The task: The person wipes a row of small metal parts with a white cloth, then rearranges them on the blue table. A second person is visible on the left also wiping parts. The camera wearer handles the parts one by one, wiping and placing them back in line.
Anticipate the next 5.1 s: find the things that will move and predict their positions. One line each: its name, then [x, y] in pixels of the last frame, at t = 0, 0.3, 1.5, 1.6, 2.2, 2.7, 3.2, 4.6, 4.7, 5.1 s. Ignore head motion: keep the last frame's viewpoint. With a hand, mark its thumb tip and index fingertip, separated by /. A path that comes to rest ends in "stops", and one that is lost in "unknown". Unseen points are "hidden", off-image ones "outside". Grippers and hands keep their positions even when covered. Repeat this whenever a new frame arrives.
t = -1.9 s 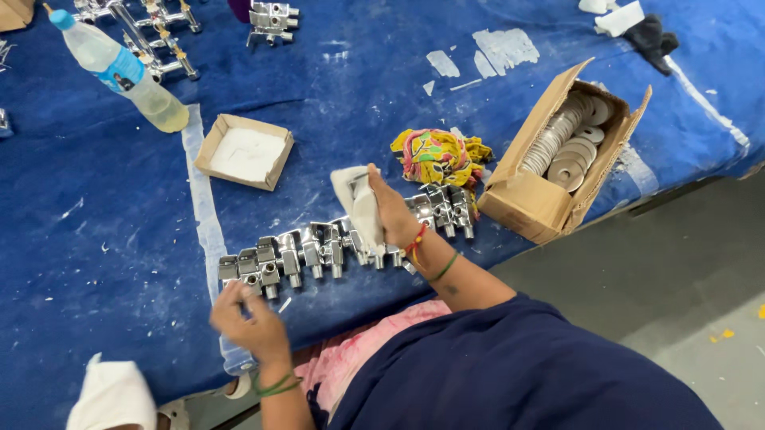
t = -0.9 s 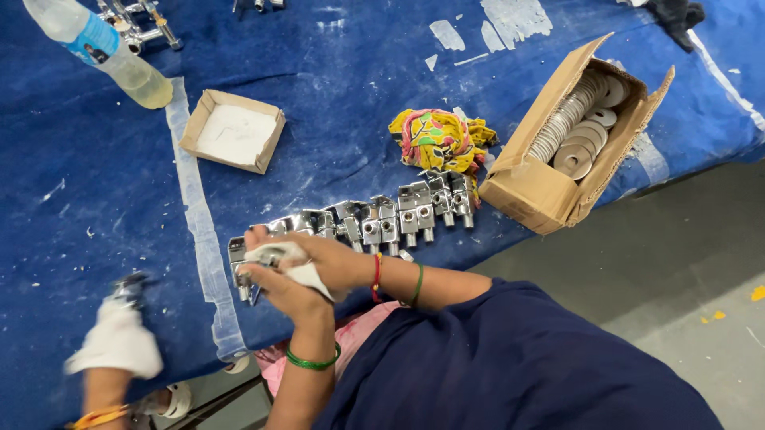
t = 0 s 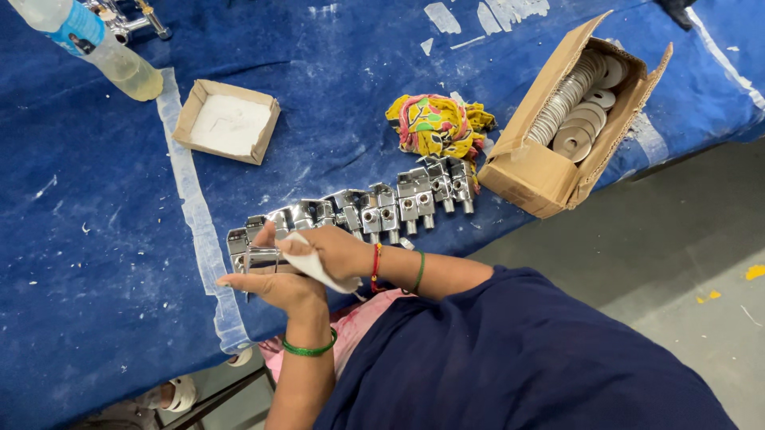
white cloth: [313, 263] [310, 241] [296, 222] [296, 223] [307, 229] [317, 227] [305, 220] [314, 226] [313, 230] [317, 225]
chrome tap: [263, 258] [269, 243] [323, 242] [307, 242] [318, 245] [308, 233] [317, 247] [297, 235] [293, 230] [315, 239]
left hand: [221, 278]/[264, 226] [276, 233]/[277, 224] [339, 248]/[323, 232] [324, 241]/[304, 227] [336, 248]/[315, 242] [321, 255]/[301, 223] [320, 242]/[329, 244] [327, 239]/[303, 228] [324, 238]/[298, 224] [339, 241]/[313, 217]
right hand: [286, 248]/[289, 258] [297, 221]/[294, 235] [311, 211]/[276, 207] [312, 219]/[275, 211] [303, 212]/[275, 200] [310, 222]/[296, 207] [310, 224]/[293, 214] [317, 217]/[307, 205] [309, 217]/[310, 209] [311, 216]/[300, 204]

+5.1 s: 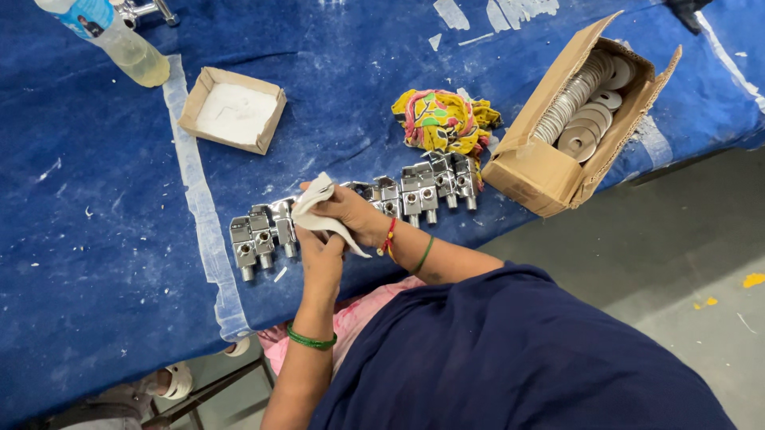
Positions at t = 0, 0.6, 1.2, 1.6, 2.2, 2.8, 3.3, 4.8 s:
white cloth: [320, 213] [336, 210] [339, 206] [325, 208] [292, 226] [284, 245] [278, 246] [289, 244]
chrome tap: [318, 227] [333, 227] [312, 224] [301, 223] hidden hidden hidden [252, 235]
left hand: [342, 230]/[316, 205] [339, 232]/[342, 220] [338, 224]/[344, 216] [313, 216]/[321, 204] [272, 234]/[291, 211] [261, 238]/[271, 205] [246, 234]/[265, 209] [227, 243]/[237, 219]
right hand: [315, 203]/[304, 191] [335, 192]/[306, 188] [328, 189]/[320, 181] [322, 188]/[311, 208] [286, 209]/[295, 173] [272, 221]/[252, 193] [279, 232]/[260, 214] [282, 253]/[274, 220]

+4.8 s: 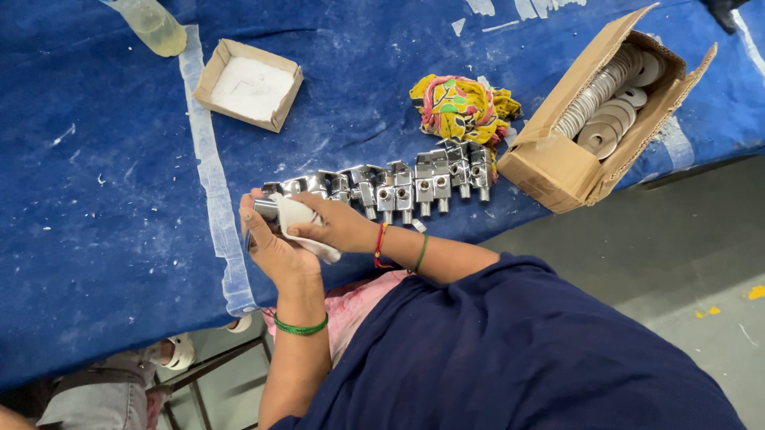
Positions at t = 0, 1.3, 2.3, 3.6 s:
white cloth: [301, 225] [312, 218] [424, 177] [459, 103]
chrome tap: [265, 213] hidden [197, 215] hidden
left hand: [241, 218]/[251, 196] [281, 216]/[309, 188] [221, 219]/[178, 213] [241, 230]/[218, 224]
right hand: [294, 233]/[288, 200] [294, 193]/[309, 196] [439, 154]/[424, 149] [437, 87]/[426, 77]

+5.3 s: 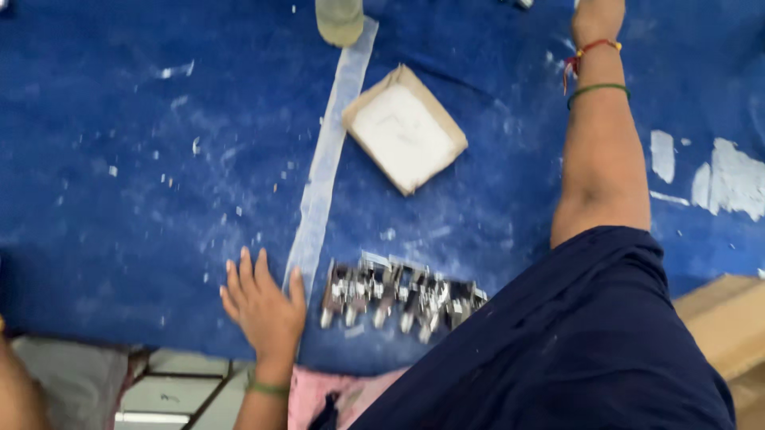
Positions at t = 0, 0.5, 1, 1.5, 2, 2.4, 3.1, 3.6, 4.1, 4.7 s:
white cloth: hidden hidden hidden [499, 111] [591, 160] [570, 178] [545, 157] [505, 165] [489, 267] [461, 325]
chrome tap: hidden hidden hidden [505, 184] [509, 179] [509, 179] [509, 179] [506, 179] [490, 303] [424, 320]
bunch of chrome taps: hidden hidden [480, 37] [492, 138] [564, 180] [540, 201] [562, 184] stops
left hand: [296, 272]/[260, 254] [296, 276]/[257, 260] [301, 285]/[265, 268] [306, 273]/[271, 256] [308, 268]/[274, 250] [307, 267]/[275, 249] [345, 322]/[341, 311] [460, 408]/[462, 392] [457, 324]/[462, 316] [437, 337]/[428, 320]

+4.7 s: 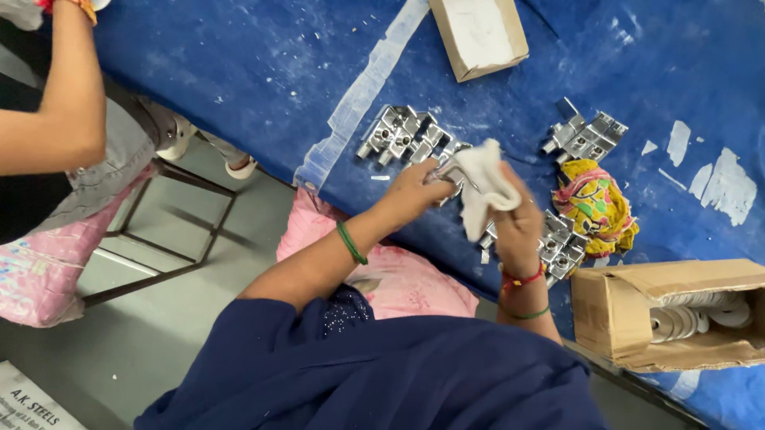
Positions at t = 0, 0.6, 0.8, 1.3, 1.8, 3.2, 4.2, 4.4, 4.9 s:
white cloth: [483, 185] [492, 153] [475, 135] [488, 160] [503, 150] [446, 183] [446, 192] [522, 155] [459, 144]
chrome tap: [452, 171] [447, 146] [455, 141] [460, 177] [479, 162] [425, 173] [412, 141] [408, 128] [455, 195]
left hand: [458, 188]/[449, 182] [461, 177]/[451, 151] [455, 182]/[438, 144] [457, 203]/[467, 202] [473, 181]/[464, 183] [391, 125]/[452, 128] [433, 154]/[429, 127] [422, 163]/[426, 127] [448, 213]/[454, 189]
right hand: [491, 199]/[497, 171] [516, 163]/[489, 140] [473, 171]/[469, 141] [484, 172]/[464, 145] [519, 136]/[478, 135] [440, 164]/[439, 187] [443, 179]/[445, 169] [539, 167]/[513, 142] [459, 151]/[456, 108]

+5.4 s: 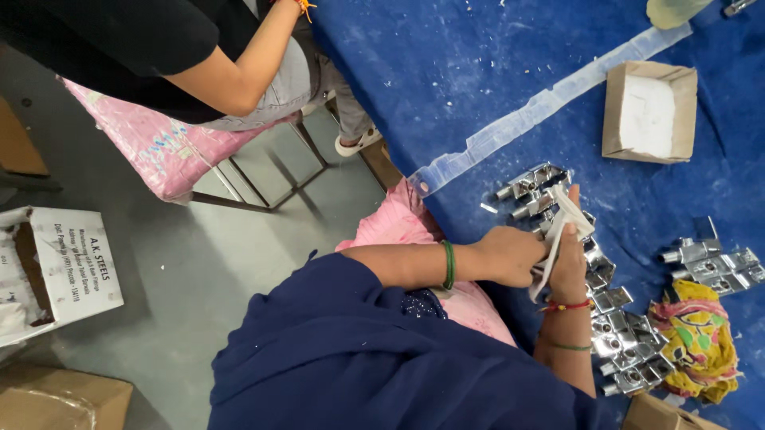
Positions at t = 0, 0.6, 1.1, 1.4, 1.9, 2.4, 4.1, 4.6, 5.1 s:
white cloth: [562, 227] [572, 229] [666, 269] [691, 302] outside hidden [717, 266] [717, 266] hidden
chrome tap: [544, 245] [545, 279] [497, 174] [507, 153] stops
left hand: [530, 276]/[535, 263] [534, 291]/[536, 278] [515, 149]/[512, 163] [520, 167]/[512, 140] [543, 186]/[562, 169] [495, 362]/[504, 397] [484, 98]/[459, 83] [485, 110]/[465, 77] [489, 110]/[470, 78]
right hand: [569, 222]/[573, 190] [584, 223]/[594, 193] [697, 278]/[699, 249] [727, 318]/[726, 288] outside unknown

